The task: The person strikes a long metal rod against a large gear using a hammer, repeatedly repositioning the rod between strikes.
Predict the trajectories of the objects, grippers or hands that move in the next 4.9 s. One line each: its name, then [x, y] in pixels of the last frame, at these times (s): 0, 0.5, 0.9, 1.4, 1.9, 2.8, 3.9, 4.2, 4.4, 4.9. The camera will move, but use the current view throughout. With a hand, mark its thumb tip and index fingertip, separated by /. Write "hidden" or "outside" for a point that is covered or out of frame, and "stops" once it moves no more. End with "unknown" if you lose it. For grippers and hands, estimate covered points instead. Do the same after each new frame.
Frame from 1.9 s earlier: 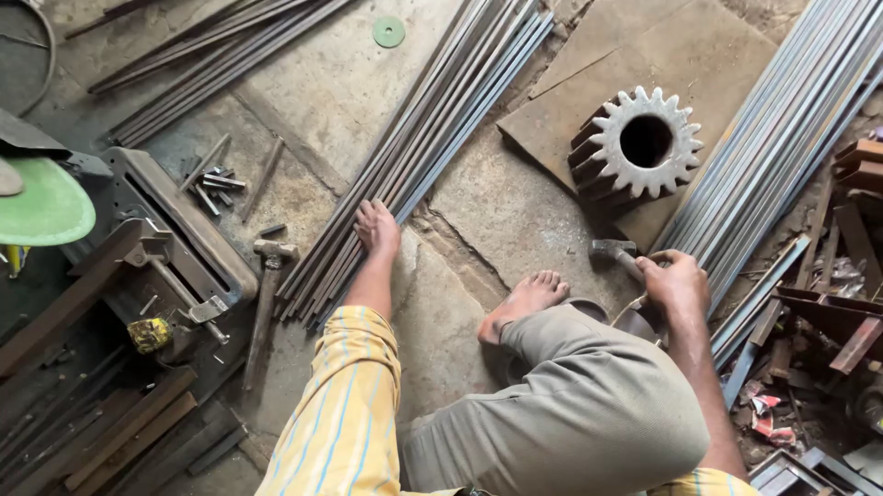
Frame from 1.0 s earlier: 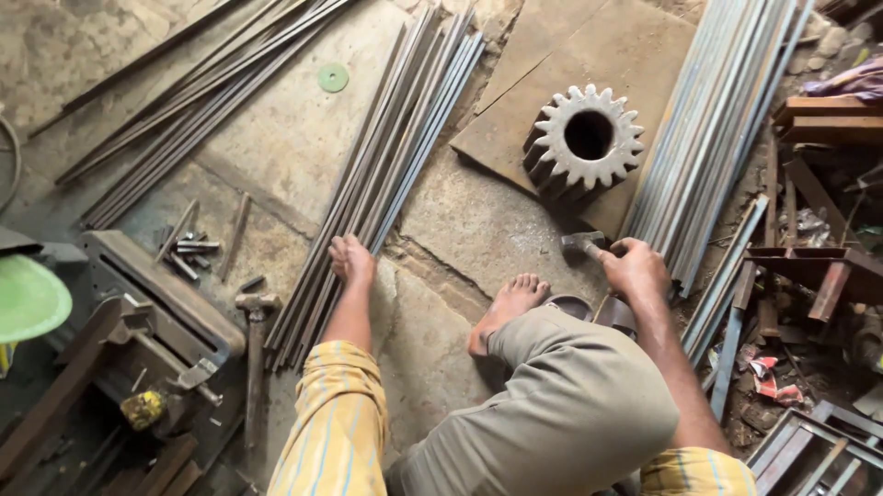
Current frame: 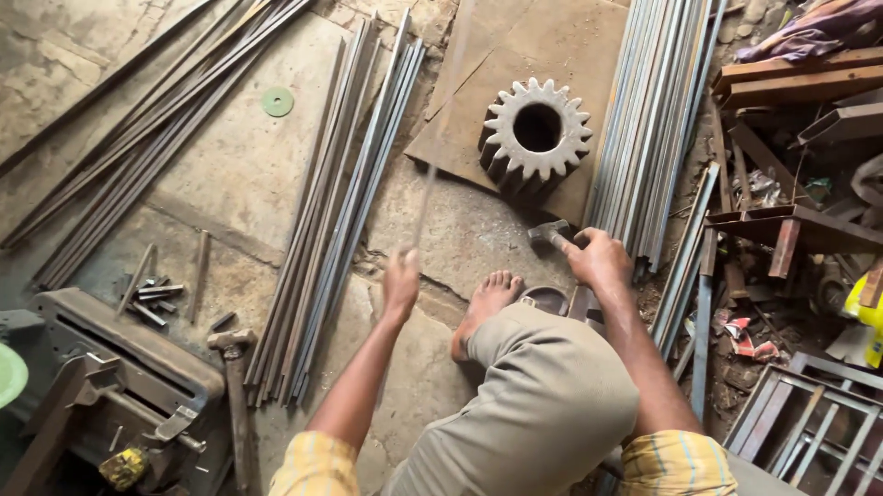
metal-handled hammer: [564, 247] [570, 246] [577, 264] [586, 287] [563, 281] [609, 129] [564, 189] [560, 156] [559, 157] [560, 171]
long square metal rod: [435, 154] [576, 80] [625, 55] [638, 53] [612, 51] [497, 159] [513, 123] [579, 63] [622, 32] [630, 8]
left hand: [414, 253]/[412, 246] [560, 140]/[582, 135] [637, 107]/[681, 99] [645, 89]/[675, 118] [624, 90]/[653, 115] [420, 278]/[419, 276] [460, 257]/[454, 264] [557, 174]/[586, 159] [609, 144]/[655, 131] [591, 58]/[627, 63]
right hand: [554, 241]/[577, 240] [566, 246]/[581, 240] [572, 246]/[589, 240] [584, 260]/[599, 257] [576, 312]/[573, 305] [598, 209]/[590, 213] [569, 239]/[568, 259] [565, 229]/[568, 248] [565, 221]/[568, 240] [570, 209]/[572, 223]

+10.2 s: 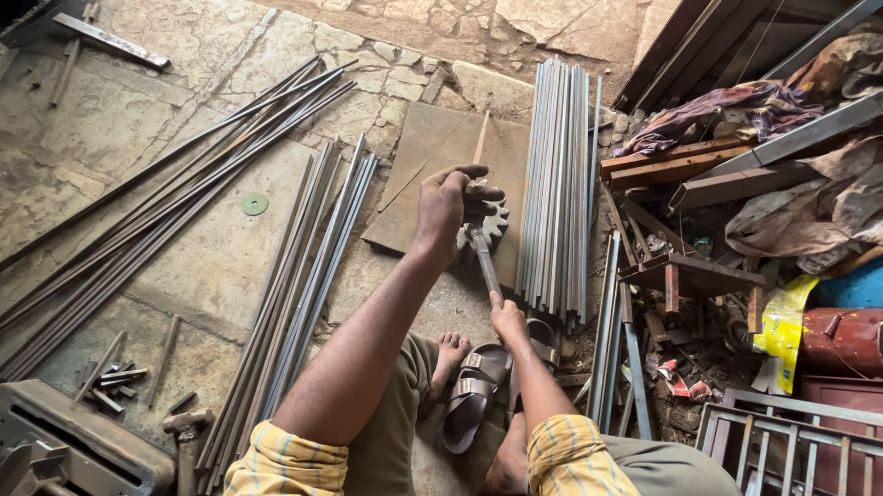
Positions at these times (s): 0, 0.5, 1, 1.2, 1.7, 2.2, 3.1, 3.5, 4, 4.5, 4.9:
long square metal rod: [480, 142] [481, 141] [483, 141] [481, 142] [481, 143] [479, 144] [479, 147] [469, 157] [463, 189] stops
left hand: [462, 177]/[484, 168] [461, 179]/[485, 168] [462, 179]/[485, 168] [463, 179]/[486, 168] [461, 180]/[484, 169] [461, 180]/[484, 170] [461, 183]/[482, 172] [451, 194]/[476, 180] [468, 248]/[498, 241] [471, 211]/[492, 225] [467, 207]/[497, 223]
right hand: [495, 291]/[502, 306] [494, 291]/[501, 306] [493, 291]/[501, 306] [493, 291]/[501, 306] [493, 292]/[501, 307] [494, 292]/[501, 308] [494, 295]/[501, 310] [495, 297]/[503, 313] [501, 321]/[508, 329] [488, 334]/[505, 321] [494, 327]/[508, 331]

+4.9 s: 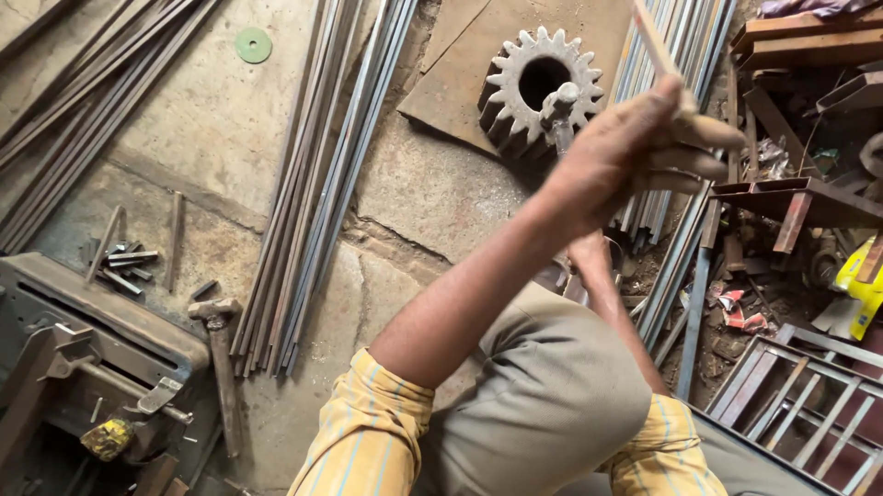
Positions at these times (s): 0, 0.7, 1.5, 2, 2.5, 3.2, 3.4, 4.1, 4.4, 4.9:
metal-handled hammer: [564, 145] [638, 110] [583, 168] [577, 161] [574, 160] [649, 118] [647, 66] [587, 168] [583, 164] [579, 163]
long square metal rod: [654, 41] [512, 117] [517, 108] [643, 76] [655, 68] [513, 127] [502, 122] [528, 87] [640, 79] [648, 70]
left hand: [653, 86]/[687, 117] [440, 250]/[434, 250] [496, 205]/[496, 218] [651, 130]/[702, 138] [665, 100]/[701, 145] [451, 247]/[446, 248] [432, 263]/[427, 261] [498, 206]/[505, 200] [663, 173]/[717, 156] [674, 138]/[698, 196]
right hand: [565, 219]/[577, 223] [630, 198]/[610, 215] [581, 217]/[590, 235] [567, 218]/[573, 230] [569, 215]/[571, 235] [641, 204]/[614, 227] [625, 141]/[601, 158] [582, 218]/[573, 251] [577, 227]/[575, 258] [573, 235]/[576, 264]

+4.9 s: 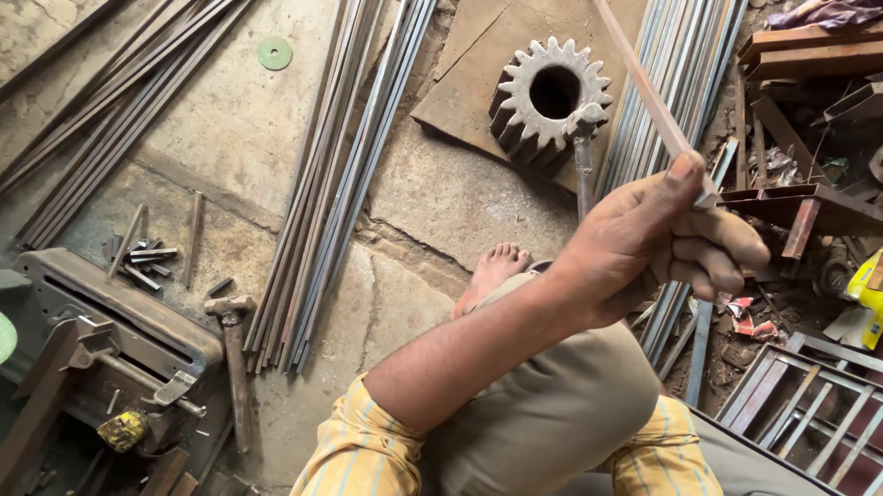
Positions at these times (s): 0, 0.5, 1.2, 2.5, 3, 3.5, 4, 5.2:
metal-handled hammer: [584, 172] [583, 157] [638, 125] [592, 173] [590, 181] [699, 93] [588, 169] [596, 172]
long square metal rod: [648, 94] [598, 84] [544, 56] [475, 172] [432, 220] [430, 249] [387, 277] [271, 239]
left hand: [675, 162]/[699, 218] [619, 169]/[627, 213] [467, 199]/[462, 202] [391, 333]/[388, 346] [448, 230]/[431, 216] [438, 244]/[433, 248] [418, 251]/[409, 246] [210, 259]/[245, 231]
right hand: [578, 244]/[580, 273] [592, 261]/[590, 290] [625, 213]/[599, 231] [592, 221]/[582, 255] [598, 226]/[583, 259] [667, 190]/[624, 204] [588, 214]/[580, 249] [598, 218]/[589, 254]

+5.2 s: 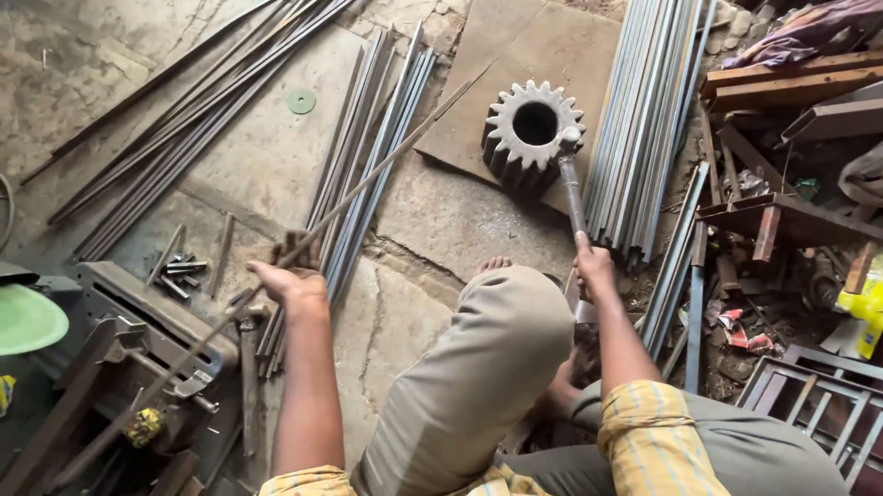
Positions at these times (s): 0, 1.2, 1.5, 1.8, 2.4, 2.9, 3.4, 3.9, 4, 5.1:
metal-handled hammer: [574, 193] [600, 199] [649, 135] [678, 78] [612, 92] [609, 116] [555, 188] [573, 188] stops
long square metal rod: [297, 251] [425, 266] [421, 267] [428, 260] [430, 262] [427, 260] [426, 258] [384, 294] [385, 299] [632, 80]
left hand: [246, 265]/[276, 243] [429, 260]/[425, 275] [432, 252]/[420, 277] [458, 237]/[441, 249] [461, 239]/[438, 240] [452, 245]/[436, 242] [460, 238]/[436, 241] [375, 304]/[367, 315] [371, 310]/[368, 324] [630, 101]/[674, 106]
right hand: [580, 232]/[576, 266] [587, 249]/[598, 251] [629, 196]/[643, 200] [644, 103]/[660, 107] [612, 143]/[622, 138] [623, 180]/[632, 174] [587, 243]/[592, 228] [564, 243]/[574, 242] [559, 245]/[568, 246] [561, 249]/[563, 250]

